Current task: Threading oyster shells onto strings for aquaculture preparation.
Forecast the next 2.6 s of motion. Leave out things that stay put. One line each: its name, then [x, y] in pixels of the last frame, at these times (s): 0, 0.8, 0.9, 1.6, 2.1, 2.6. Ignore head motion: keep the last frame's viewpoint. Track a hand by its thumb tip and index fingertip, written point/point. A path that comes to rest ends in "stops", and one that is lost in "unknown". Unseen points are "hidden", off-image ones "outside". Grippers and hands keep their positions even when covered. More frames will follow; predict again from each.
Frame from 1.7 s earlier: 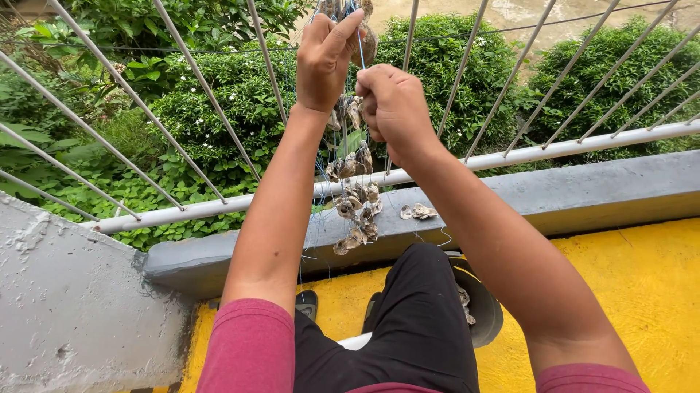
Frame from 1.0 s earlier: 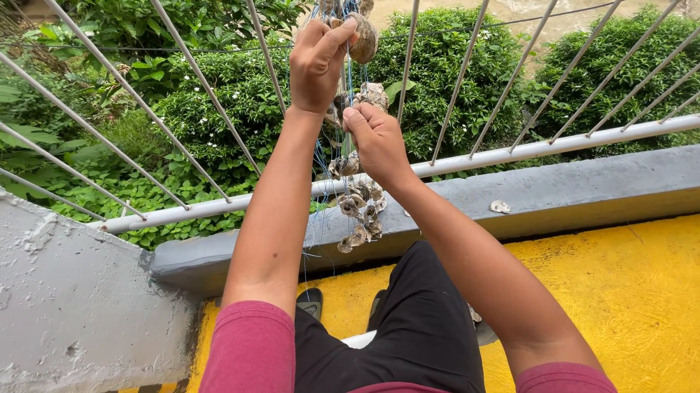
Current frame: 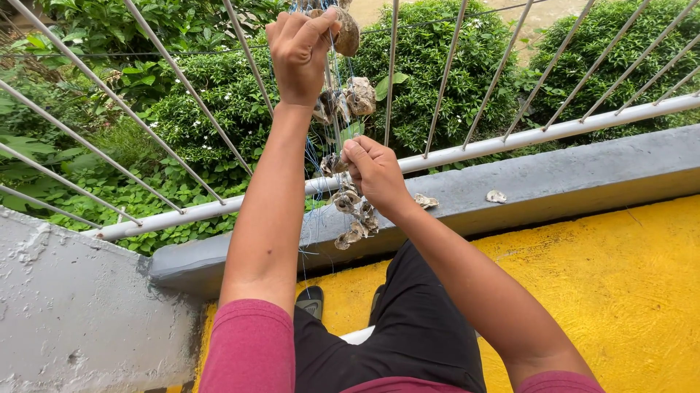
blue string: [340, 126] [342, 128] [341, 129] [333, 128] [341, 150] [417, 184]
left hand: [340, 24]/[337, 12] [327, 35]/[329, 8] [325, 35]/[330, 11] [322, 24]/[321, 12] [322, 30]/[320, 18] [323, 33]/[322, 29]
right hand: [350, 144]/[348, 162] [351, 143]/[349, 160] [351, 141]/[348, 158] [339, 144]/[336, 159] [355, 201]/[349, 214] [505, 337]/[500, 343]

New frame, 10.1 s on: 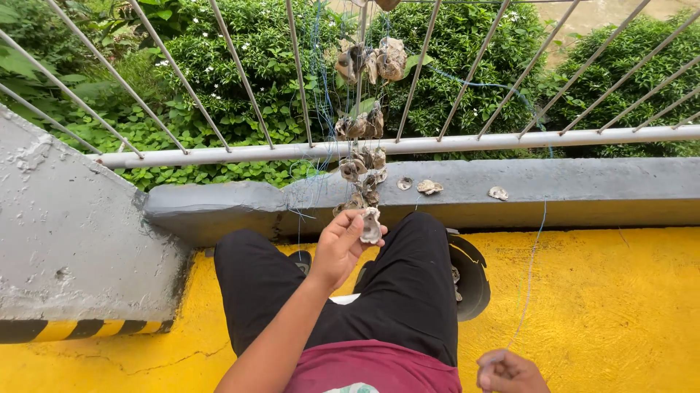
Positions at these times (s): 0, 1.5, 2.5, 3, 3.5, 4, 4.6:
blue string: hidden [435, 205] [352, 255] [355, 283] [379, 256] [386, 258] [408, 181]
grey-white oyster shell: [371, 226] [371, 252] [393, 167] [365, 165] [393, 171] [403, 177] [385, 80]
left hand: [355, 219]/[368, 215] [367, 263]/[364, 252] [266, 371]/[263, 380] [253, 339]/[253, 349] [379, 193]/[400, 168] [404, 183]/[414, 163] [382, 85]/[390, 69]

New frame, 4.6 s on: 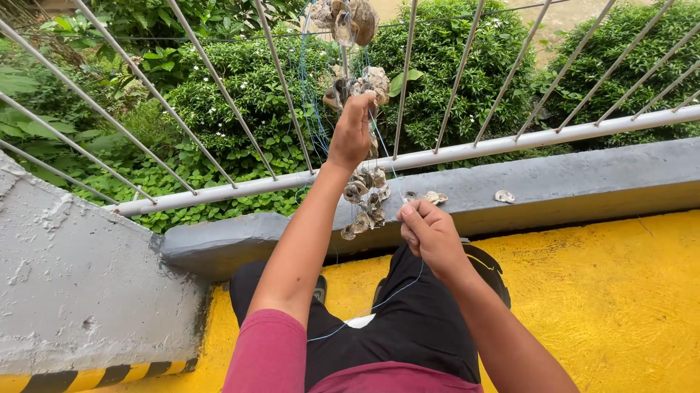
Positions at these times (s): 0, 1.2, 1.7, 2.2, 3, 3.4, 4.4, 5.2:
blue string: [402, 196] [410, 175] [411, 169] [403, 179] [453, 164] [475, 213] [432, 222] [398, 202]
grey-white oyster shell: [370, 104] [367, 108] [367, 105] [362, 103] [357, 111] [349, 118] [362, 106] [358, 114]
left hand: [368, 109]/[372, 94] [384, 115]/[367, 85] [377, 104]/[369, 86] [372, 99]/[364, 87] [355, 100]/[354, 94] [349, 105]/[349, 100] [366, 99]/[366, 87] [352, 106]/[355, 92]
right hand: [407, 208]/[402, 220] [419, 194]/[407, 199] [421, 189]/[407, 193] [411, 200]/[394, 203] [566, 246]/[548, 233] [608, 323]/[607, 315] [549, 256]/[550, 253] [436, 72]/[438, 76]

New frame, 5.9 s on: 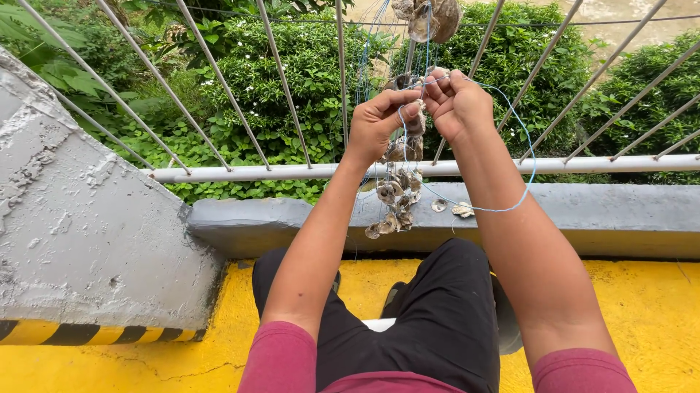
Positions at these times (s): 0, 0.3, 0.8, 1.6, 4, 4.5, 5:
blue string: [533, 164] [523, 173] [517, 203] [411, 237] [460, 270] [505, 243] [442, 159]
grey-white oyster shell: [413, 120] [413, 117] [414, 119] [411, 117] [428, 127] stops
left hand: [414, 109]/[418, 95] [415, 108]/[418, 90] [421, 114]/[429, 93] [418, 111]/[415, 84] [425, 120]/[435, 100] [423, 120]/[430, 106] [426, 126]/[433, 110]
right hand: [458, 71]/[442, 72] [452, 74]/[441, 75] [418, 116]/[425, 101] [460, 234]/[455, 237] unknown

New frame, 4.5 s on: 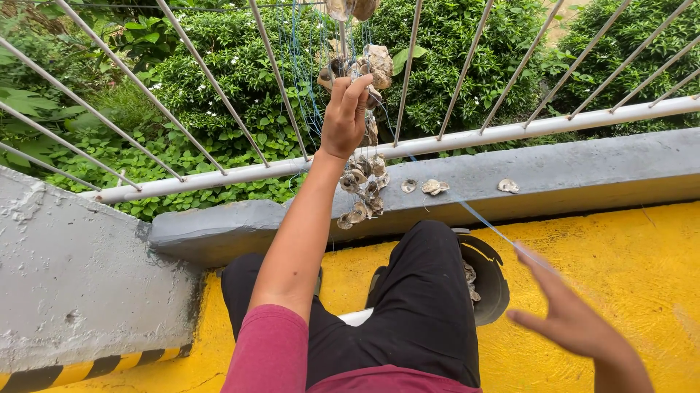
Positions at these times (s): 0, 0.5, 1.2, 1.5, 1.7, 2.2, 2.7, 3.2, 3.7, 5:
blue string: [459, 202] [389, 128] [377, 133] [377, 132] [376, 134] [372, 141] [371, 147] [374, 157] [380, 193] hidden
grey-white oyster shell: [372, 98] [374, 100] [368, 101] [374, 101] [377, 100] [373, 98] [373, 91] [373, 93] [368, 97] [382, 114]
left hand: [366, 92]/[369, 76] [369, 97]/[371, 79] [363, 96]/[366, 80] [369, 93]/[359, 70] [366, 88]/[357, 64] [362, 81]/[367, 76] [366, 73]/[372, 74] [368, 67]/[372, 72] [363, 69]/[367, 71] [426, 189]/[420, 178]
right hand: [510, 312]/[516, 252] [388, 128]/[400, 106] [379, 139]/[384, 164] [380, 141]/[387, 166] [378, 142]/[385, 167] [372, 146]/[378, 169] [368, 152]/[373, 174] [371, 162]/[370, 181] [389, 217]/[394, 223] unknown

